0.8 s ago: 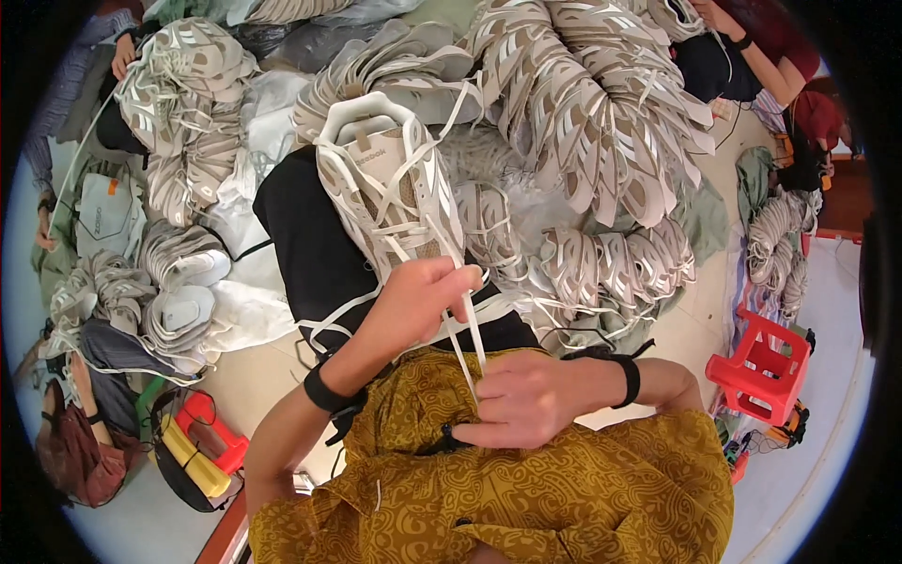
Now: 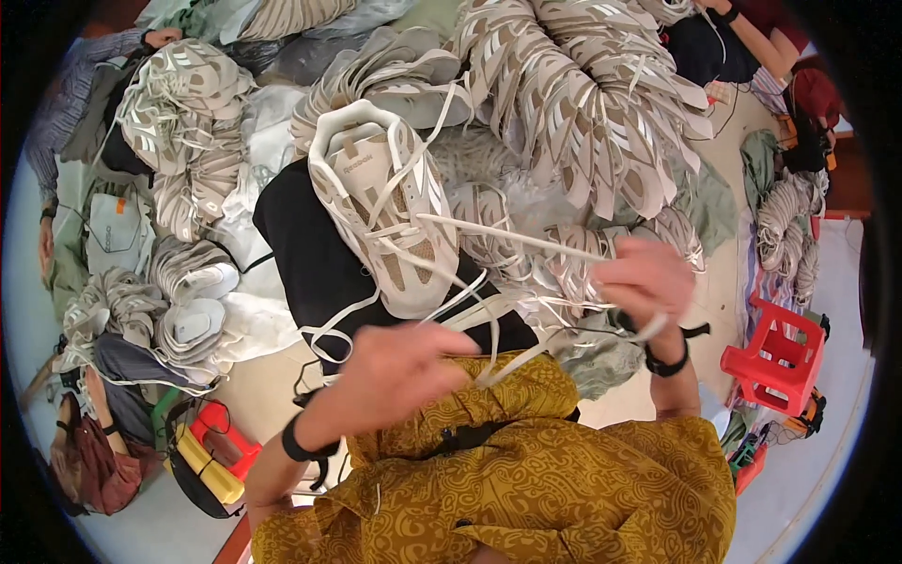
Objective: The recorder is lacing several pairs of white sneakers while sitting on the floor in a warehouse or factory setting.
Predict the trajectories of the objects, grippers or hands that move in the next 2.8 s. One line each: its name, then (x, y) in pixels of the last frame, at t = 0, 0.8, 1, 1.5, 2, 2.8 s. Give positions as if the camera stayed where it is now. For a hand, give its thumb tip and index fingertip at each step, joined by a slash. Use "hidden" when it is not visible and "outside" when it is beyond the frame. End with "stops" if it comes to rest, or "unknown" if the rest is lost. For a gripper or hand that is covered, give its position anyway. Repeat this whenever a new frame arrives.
flat white shoelace: (423, 227) (411, 234) (397, 234) (400, 199) (394, 221) (401, 221)
left hand: (450, 367)/(453, 350) (370, 241)/(375, 226) (351, 227)/(355, 207) (348, 201)/(358, 182) (378, 259)/(387, 243) (414, 311)/(411, 296)
right hand: (589, 293)/(594, 271) (632, 226)/(615, 187) (473, 252)/(434, 224) (381, 234)/(368, 226) (417, 280)/(401, 263) (382, 266)/(365, 256)

